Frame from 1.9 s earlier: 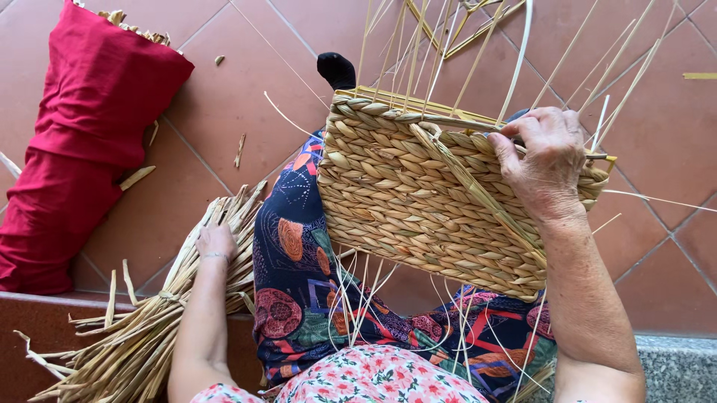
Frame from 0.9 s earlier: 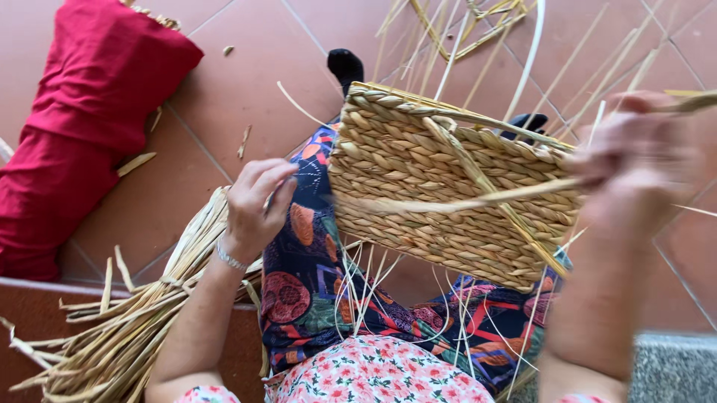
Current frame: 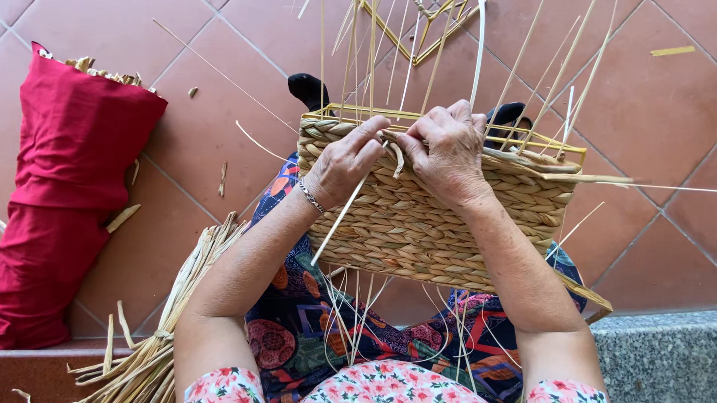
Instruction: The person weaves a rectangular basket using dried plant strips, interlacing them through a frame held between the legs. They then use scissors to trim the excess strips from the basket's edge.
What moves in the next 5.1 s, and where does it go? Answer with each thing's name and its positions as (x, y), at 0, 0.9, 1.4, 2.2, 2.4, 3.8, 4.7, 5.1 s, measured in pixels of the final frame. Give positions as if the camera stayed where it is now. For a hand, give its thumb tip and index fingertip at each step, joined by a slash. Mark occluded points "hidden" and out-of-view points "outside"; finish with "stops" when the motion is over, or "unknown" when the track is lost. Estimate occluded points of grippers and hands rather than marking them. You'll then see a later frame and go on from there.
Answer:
woven rectangular basket on yellow frame: (431, 204) (423, 208) (424, 208) (418, 209) (412, 210) (408, 204) (422, 209) (425, 209)
dried plant strip: (521, 174) (541, 191) (544, 205) (457, 233) (466, 239) (405, 82) (377, 140) (356, 120)
left hand: (370, 152)/(376, 147) (409, 119)/(413, 119) (414, 163)/(420, 137) (404, 121)/(402, 114) (402, 122)/(401, 120) (392, 151)/(404, 138) (399, 173)/(415, 149) (376, 171)/(400, 154)
right hand: (400, 138)/(413, 139) (425, 168)/(416, 139) (429, 140)/(440, 134) (423, 148)/(441, 152) (429, 178)/(457, 160) (415, 172)/(415, 143) (473, 177)/(475, 155) (522, 195)/(511, 188)

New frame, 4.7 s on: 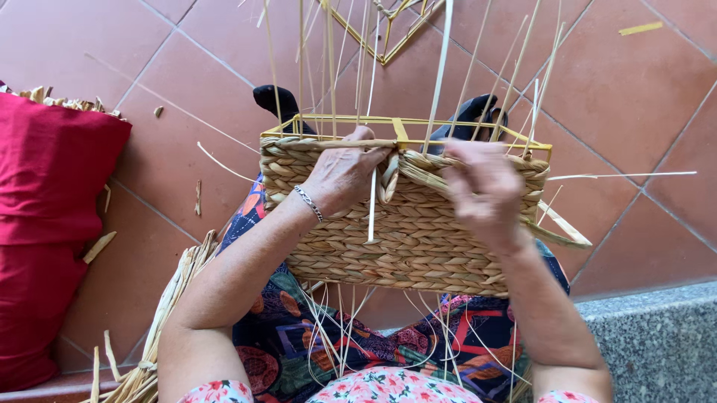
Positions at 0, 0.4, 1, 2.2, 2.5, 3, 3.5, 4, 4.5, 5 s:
woven rectangular basket on yellow frame: (401, 210) (397, 211) (416, 199) (432, 191) (426, 197) (427, 191) (429, 199) (429, 197) (425, 199) (424, 189)
dried plant strip: (353, 143) (329, 126) (322, 109) hidden hidden (457, 123) (486, 131) hidden hidden hidden
left hand: (380, 174)/(392, 147) (356, 174)/(377, 154) (370, 156)/(387, 138) (407, 144)/(432, 97) (402, 127)/(433, 82) (391, 121)/(378, 73) (436, 121)/(435, 130) (446, 134)/(464, 134) (434, 155)/(436, 136) (418, 107)/(431, 84)
right hand: (451, 170)/(450, 149) (505, 179)/(494, 173) (423, 141)/(413, 139) (414, 123)/(415, 125) (425, 139)/(434, 145) (504, 126)/(497, 119) (526, 124)/(512, 124) (501, 131)/(494, 128) (504, 144)/(477, 130) (534, 138)/(519, 132)

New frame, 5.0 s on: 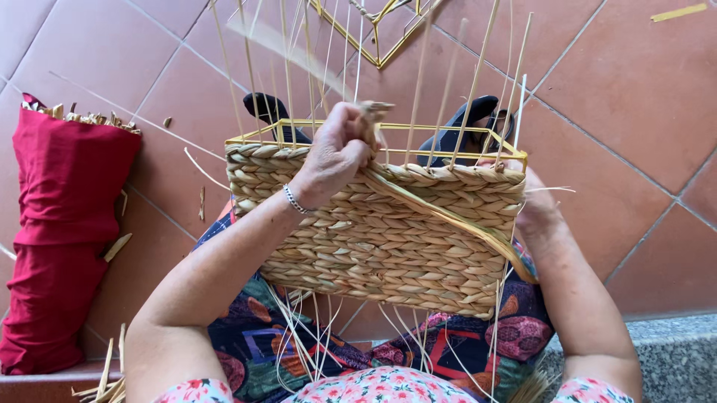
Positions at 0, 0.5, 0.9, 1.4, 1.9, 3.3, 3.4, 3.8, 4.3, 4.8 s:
woven rectangular basket on yellow frame: (376, 224) (384, 211) (372, 211) (367, 210) (375, 207) (365, 215) (365, 217) (362, 214) (368, 213) (363, 212)
left hand: (361, 144)/(371, 122) (351, 114)/(352, 102) (353, 120)/(357, 101) (368, 127)/(377, 115) (362, 127)/(379, 119) (387, 138)/(403, 129) (383, 154)/(407, 135) (402, 129)/(401, 118) (401, 132)/(393, 126) (413, 130)/(418, 130)
right hand: (497, 167)/(483, 159) (525, 187)/(544, 176) (377, 130)/(367, 112) (553, 155)/(577, 127) (396, 140)/(415, 128) (437, 169)/(449, 165) (428, 149)/(437, 141) (452, 134)/(458, 125) (430, 157)/(443, 153) (424, 184)/(440, 175)

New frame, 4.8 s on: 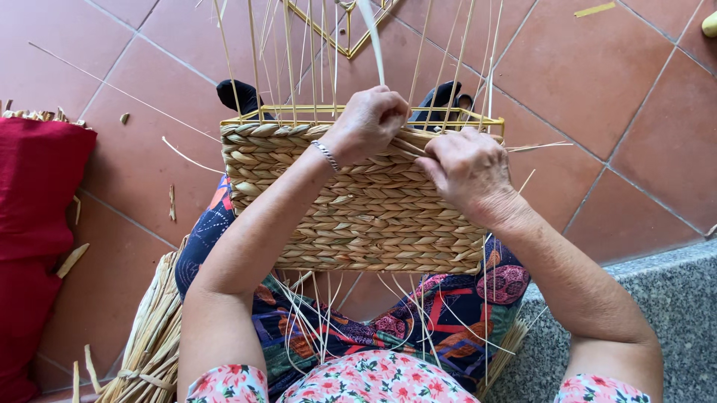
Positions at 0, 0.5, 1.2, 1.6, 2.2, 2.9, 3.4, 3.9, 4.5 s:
dried plant strip: hidden hidden hidden hidden hidden (256, 234) (564, 176) (568, 136) (526, 155)
left hand: (399, 115)/(404, 114) (423, 154)/(404, 139) (407, 113)/(397, 110) (321, 135)/(312, 109) (213, 289)/(204, 296) (223, 273)/(222, 267) (359, 192)/(356, 172) (384, 132)/(380, 129) (389, 132)/(384, 129)
right hand: (417, 164)/(431, 153) (427, 131)/(442, 127) (425, 139)/(444, 148) (532, 155)/(543, 150) (499, 145)/(502, 145) (367, 211)/(362, 195) (653, 109)/(629, 115) (445, 136)/(452, 135) (409, 146)/(424, 141)

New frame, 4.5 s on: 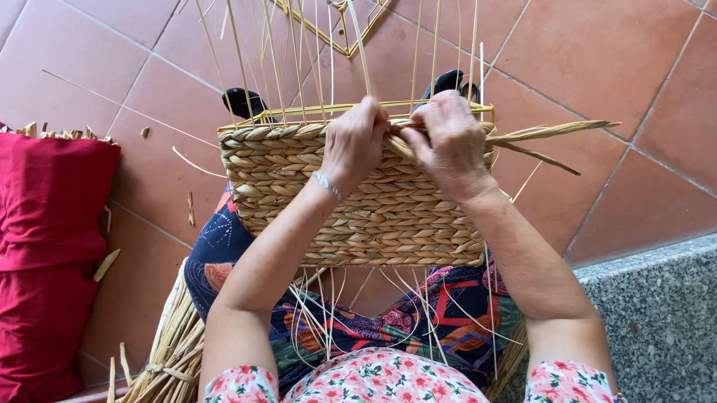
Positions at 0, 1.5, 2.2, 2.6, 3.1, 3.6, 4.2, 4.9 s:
dried plant strip: (527, 133) (550, 136) (533, 164) (571, 152) (592, 203) (545, 141) (483, 156) (521, 117)
left hand: (385, 119)/(378, 116) (410, 138)/(399, 136) (416, 109)/(420, 104) (424, 142)/(439, 103) (452, 137)/(435, 133) (422, 146)/(423, 140) (424, 116)/(415, 78) (458, 151)/(436, 139)
right hand: (404, 132)/(419, 125) (431, 122)/(464, 120) (456, 171)/(469, 146) (480, 134)/(484, 113) (490, 135)/(497, 138) (446, 127)/(471, 122) (474, 164)/(493, 152) (515, 115)/(533, 113)

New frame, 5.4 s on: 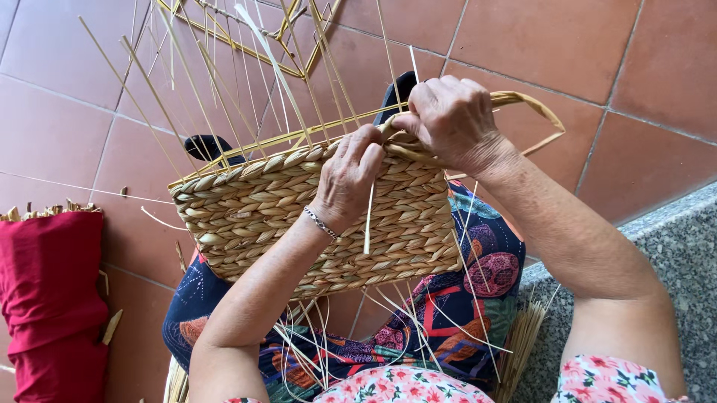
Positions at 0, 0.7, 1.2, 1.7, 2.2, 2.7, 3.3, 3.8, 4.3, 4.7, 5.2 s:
dried plant strip: (510, 98) (510, 113) (542, 115) (557, 97) (536, 125) (469, 166) (444, 163) (442, 163) (440, 169) (449, 165) (445, 160)
left hand: (377, 159)/(376, 153) (368, 121)/(372, 106) (379, 119)/(390, 104) (413, 154)/(393, 137) (396, 143)/(394, 135) (401, 106)/(389, 96) (404, 79)/(384, 88) (397, 67)/(380, 80) (392, 31)/(378, 49) (332, 90)/(322, 91) (348, 123)/(337, 126)
right hand: (391, 123)/(422, 113) (543, 120)/(579, 123) (428, 146)/(431, 134) (429, 116)/(436, 112) (410, 124)/(438, 113) (423, 122)/(439, 124) (419, 123)/(432, 129) (418, 123)/(433, 129) (417, 127)/(433, 134) (423, 123)/(437, 131) (424, 123)/(438, 128)

